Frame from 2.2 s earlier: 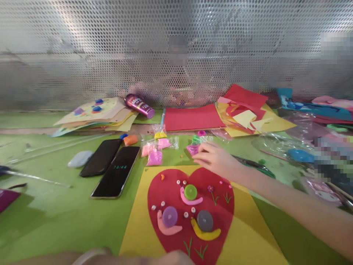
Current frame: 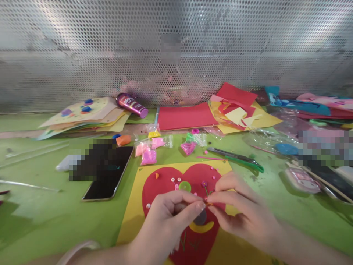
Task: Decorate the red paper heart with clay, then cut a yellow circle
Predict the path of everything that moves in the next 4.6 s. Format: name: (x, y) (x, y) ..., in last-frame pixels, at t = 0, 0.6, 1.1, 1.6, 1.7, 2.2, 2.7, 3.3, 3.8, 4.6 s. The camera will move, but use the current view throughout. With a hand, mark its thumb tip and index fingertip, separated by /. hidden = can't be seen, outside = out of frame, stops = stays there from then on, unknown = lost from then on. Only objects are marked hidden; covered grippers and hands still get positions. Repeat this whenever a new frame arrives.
small pink clay piece: (206, 201) (208, 206) (208, 206) (207, 202) (206, 202) (208, 203) (228, 155) (215, 159) (213, 153) (215, 154)
left hand: (202, 200)/(202, 210) (203, 202)/(203, 215) (202, 203)/(205, 216) (202, 201)/(206, 214) (202, 201)/(206, 214) (200, 197)/(200, 210) (185, 171)/(183, 177) (183, 151)/(181, 153) (177, 156)/(177, 158) (179, 158)/(178, 157)
right hand: (212, 202)/(210, 204) (214, 207)/(210, 208) (214, 209)/(211, 209) (213, 206)/(206, 202) (214, 206)/(206, 203) (215, 203)/(208, 203) (236, 163)/(228, 160) (215, 158)/(216, 159) (216, 154)/(213, 154) (222, 152)/(214, 154)

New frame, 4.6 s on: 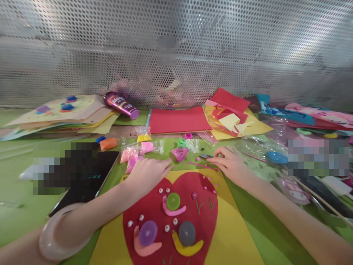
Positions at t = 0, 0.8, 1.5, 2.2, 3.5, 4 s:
small pink clay piece: (207, 161) (208, 164) (209, 164) (205, 162) (203, 186) (195, 183)
left hand: (169, 166)/(168, 163) (168, 164)/(166, 163) (163, 164)/(167, 161) (164, 164)/(168, 161) (194, 180)/(197, 187) (192, 179)/(193, 186)
right hand: (214, 160)/(207, 161) (208, 164)/(210, 165) (208, 163)/(210, 164) (210, 162)/(204, 161) (207, 182)/(202, 179) (210, 177)/(209, 179)

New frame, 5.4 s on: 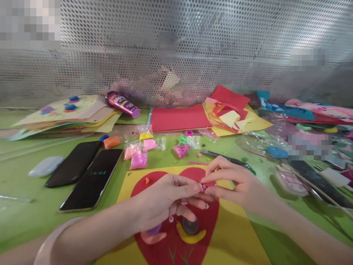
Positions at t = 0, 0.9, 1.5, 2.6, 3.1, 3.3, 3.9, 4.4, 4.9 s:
small pink clay piece: (204, 188) (201, 181) (208, 181) (205, 182) (204, 182) (203, 183) (202, 184) stops
left hand: (202, 185)/(208, 194) (199, 180)/(200, 185) (199, 182)/(201, 187) (199, 179)/(199, 183) (200, 179)/(197, 186) (200, 180)/(198, 187) (201, 183)/(200, 189) (199, 178)/(200, 193) (199, 183)/(197, 193)
right hand: (209, 186)/(201, 185) (222, 179)/(217, 179) (218, 180)/(211, 182) (215, 182)/(213, 184) (213, 184)/(209, 185) (211, 184)/(206, 185) (209, 185)/(204, 184) (209, 187)/(205, 185) (207, 191)/(202, 185)

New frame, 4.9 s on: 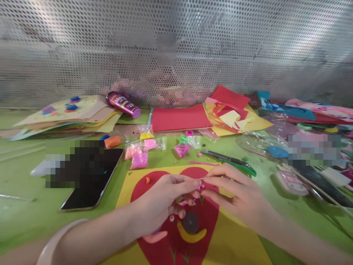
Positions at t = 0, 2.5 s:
right hand: (207, 191)/(203, 184) (215, 187)/(206, 191)

